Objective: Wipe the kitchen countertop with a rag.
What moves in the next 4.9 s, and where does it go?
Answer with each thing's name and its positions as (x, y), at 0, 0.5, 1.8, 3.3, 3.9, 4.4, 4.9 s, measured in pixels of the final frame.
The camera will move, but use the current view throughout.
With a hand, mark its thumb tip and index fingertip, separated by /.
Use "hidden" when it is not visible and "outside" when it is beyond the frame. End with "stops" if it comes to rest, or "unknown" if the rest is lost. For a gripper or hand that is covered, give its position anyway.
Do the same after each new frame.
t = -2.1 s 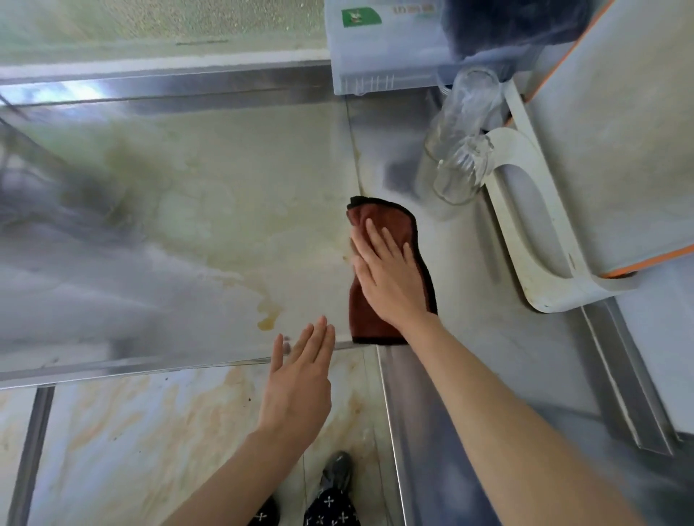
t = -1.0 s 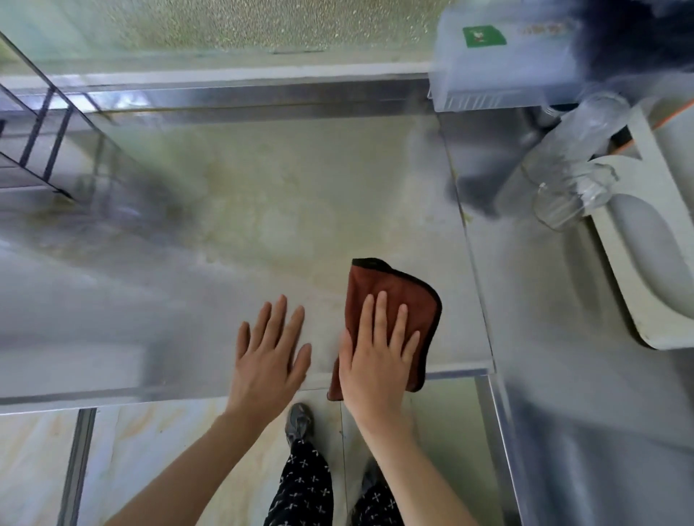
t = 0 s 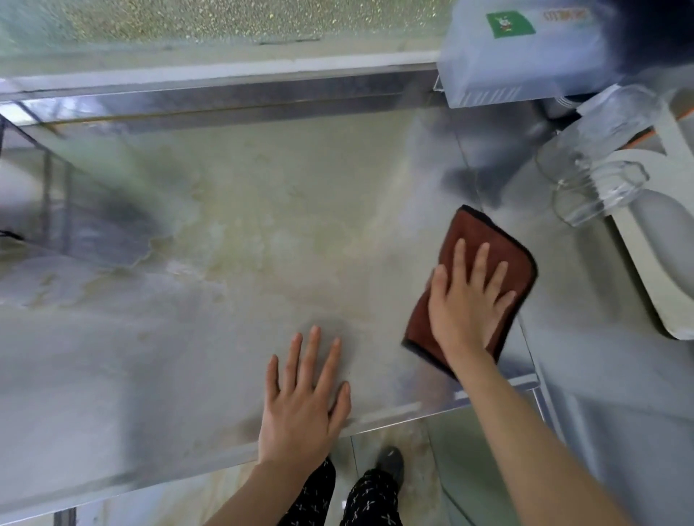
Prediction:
reddish-brown rag with black trim: (472, 291) (471, 271) (472, 161) (412, 158) (402, 179) (417, 237) (417, 288)
left hand: (342, 381)/(330, 342) (345, 380)/(330, 340) (434, 261)/(422, 237) (336, 331)/(317, 305) (338, 338)/(319, 304) stops
right hand: (442, 269)/(461, 243) (437, 260)/(441, 229) (444, 155)/(437, 129) (388, 164)/(367, 141) (376, 187)/(357, 163) (392, 244)/(371, 216) (388, 292)/(375, 257)

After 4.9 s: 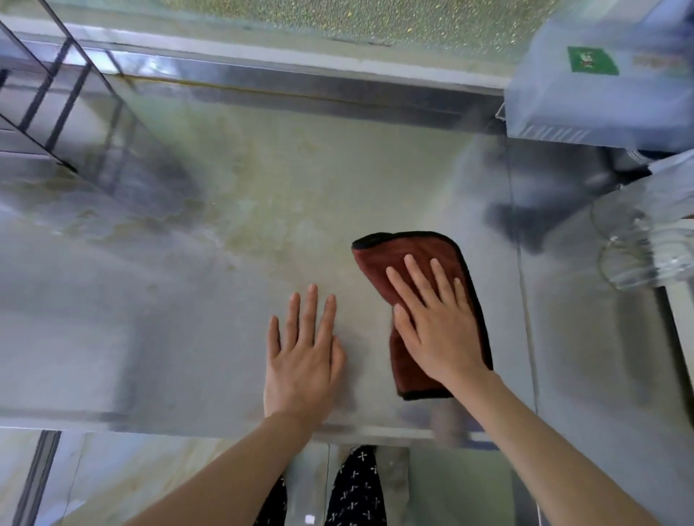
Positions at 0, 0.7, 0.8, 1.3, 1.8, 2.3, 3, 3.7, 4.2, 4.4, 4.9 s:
reddish-brown rag with black trim: (429, 310) (457, 361) (447, 365) (423, 375) (388, 351) (347, 330) (351, 327) (360, 313) (307, 214) (294, 358) (302, 351)
left hand: (333, 338)/(325, 297) (267, 358)/(275, 320) (257, 356)/(266, 318) (258, 353)/(267, 315) (255, 353)/(266, 316) (252, 348)/(266, 315) (347, 252)/(338, 248) (329, 281)/(307, 272) (195, 203)/(222, 145) (232, 352)/(266, 337) (216, 327)/(215, 290)
right hand: (399, 306)/(394, 268) (432, 340)/(453, 308) (428, 342)/(459, 321) (405, 355)/(438, 334) (364, 327)/(387, 296) (347, 295)/(338, 278) (391, 286)/(394, 279) (383, 286)/(368, 267) (376, 240)/(389, 222) (336, 390)/(348, 395) (271, 350)/(285, 311)

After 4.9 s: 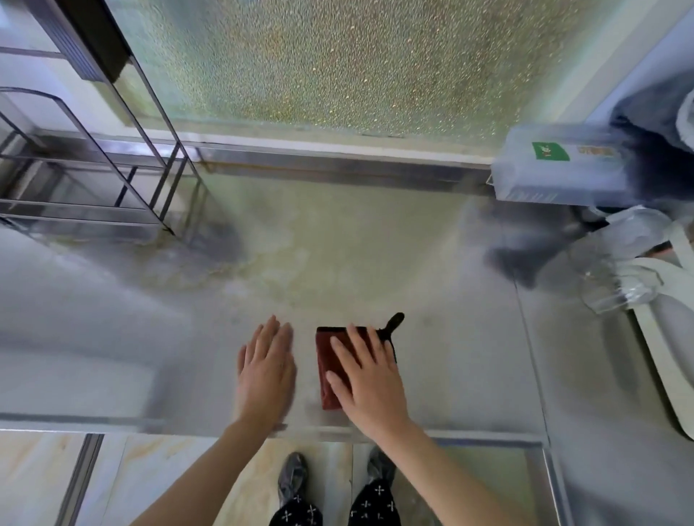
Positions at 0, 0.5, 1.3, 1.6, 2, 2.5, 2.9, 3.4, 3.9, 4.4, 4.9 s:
reddish-brown rag with black trim: (356, 367) (350, 308) (364, 276) (348, 255) (353, 199) (334, 196) (324, 202) (319, 208) (305, 199) (325, 218) (315, 232)
left hand: (288, 350)/(284, 321) (285, 336)/(288, 304) (288, 338)/(290, 306) (286, 338)/(289, 308) (285, 330)/(287, 305) (284, 333)/(287, 307) (284, 330)/(287, 305) (284, 331)/(287, 306) (284, 330)/(287, 308) (228, 332)/(207, 314) (225, 335)/(202, 317)
right hand: (333, 366)/(339, 336) (321, 311)/(330, 283) (338, 286)/(342, 259) (322, 266)/(325, 239) (333, 207)/(336, 185) (314, 204)/(316, 181) (305, 217)/(303, 193) (299, 223)/(293, 200) (284, 213)/(278, 188) (303, 234)/(296, 210) (293, 251)/(287, 226)

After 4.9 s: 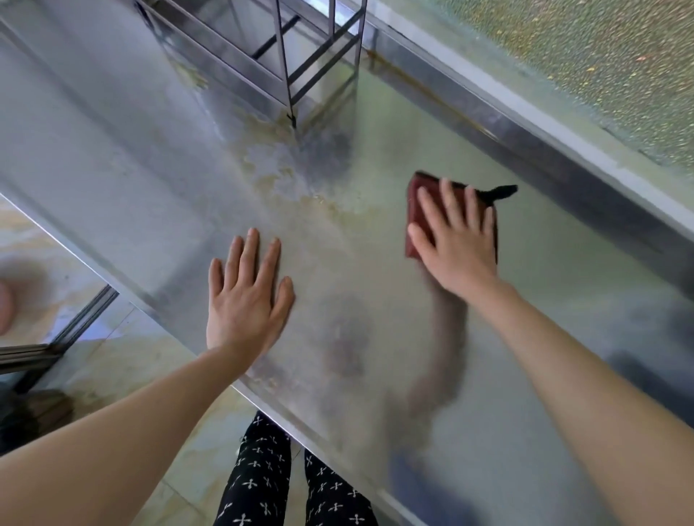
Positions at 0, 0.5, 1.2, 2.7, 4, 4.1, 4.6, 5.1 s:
reddish-brown rag with black trim: (451, 221) (423, 253) (332, 324) (376, 247) (366, 120) (380, 167) (354, 138) (339, 158)
left hand: (287, 278)/(275, 241) (285, 277)/(272, 239) (204, 266)/(201, 228) (221, 236)/(210, 194) (403, 133)/(401, 104) (411, 191)/(416, 161) (392, 150)/(388, 115) (380, 164)/(367, 129)
right hand: (412, 228)/(421, 192) (384, 264)/(391, 225) (291, 318)/(327, 290) (338, 232)/(375, 211) (445, 216)/(453, 202) (445, 215)/(453, 202) (442, 221)/(455, 197) (445, 219)/(456, 194)

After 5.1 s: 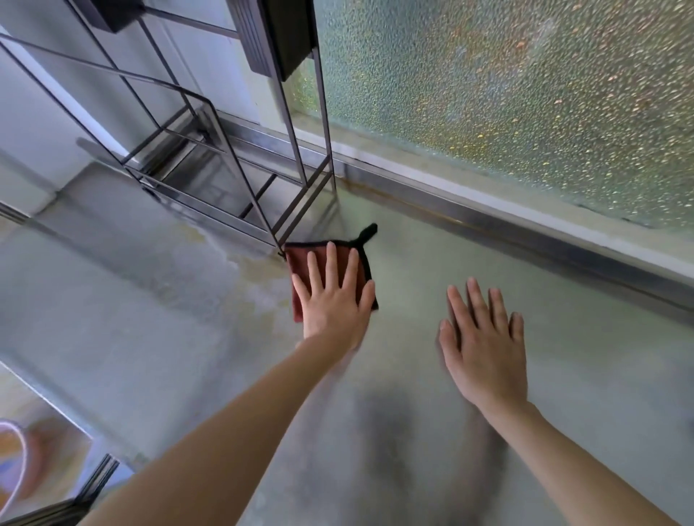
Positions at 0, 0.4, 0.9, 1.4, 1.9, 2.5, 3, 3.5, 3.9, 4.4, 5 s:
reddish-brown rag with black trim: (331, 281) (313, 349) (343, 257) (341, 244) (287, 306) (253, 241) (231, 278) (232, 316) (226, 371) (214, 415) (183, 439)
left hand: (370, 280)/(352, 248) (316, 367)/(305, 317) (189, 294)/(202, 264) (204, 292)/(215, 260) (194, 286)/(210, 255) (138, 282)/(161, 263) (144, 288)/(163, 260) (133, 319)/(161, 290) (124, 358)/(146, 315) (140, 354)/(151, 315) (72, 337)/(97, 298)
right hand: (448, 321)/(453, 290) (356, 350)/(360, 313) (315, 260)/(331, 234) (316, 252)/(320, 230) (255, 319)/(270, 290) (222, 250)/(234, 222) (202, 286)/(218, 257) (202, 327)/(217, 294) (186, 385)/(210, 343) (173, 427)/(205, 380) (147, 429)/(201, 406)

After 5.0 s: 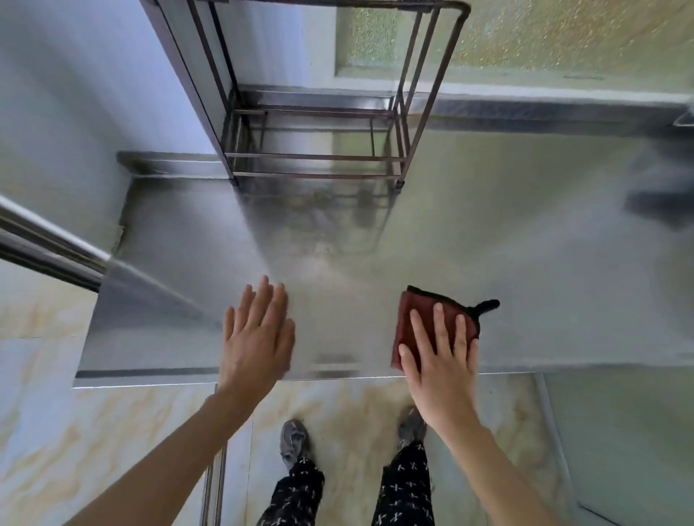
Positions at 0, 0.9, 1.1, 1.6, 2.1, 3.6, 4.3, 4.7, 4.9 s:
reddish-brown rag with black trim: (435, 334) (292, 326) (342, 281) (311, 280) (301, 271) (271, 232) (255, 228) (201, 242) (202, 215)
left hand: (288, 318)/(278, 282) (226, 312)/(220, 281) (226, 312)/(221, 283) (228, 314)/(224, 285) (226, 308)/(225, 283) (171, 271)/(174, 243) (138, 316)/(130, 290) stops
right hand: (407, 342)/(418, 315) (262, 345)/(268, 312) (317, 293)/(321, 267) (289, 301)/(286, 274) (279, 288)/(277, 262) (244, 250)/(249, 229) (228, 248)/(232, 226) (178, 263)/(175, 239) (171, 231)/(174, 205)

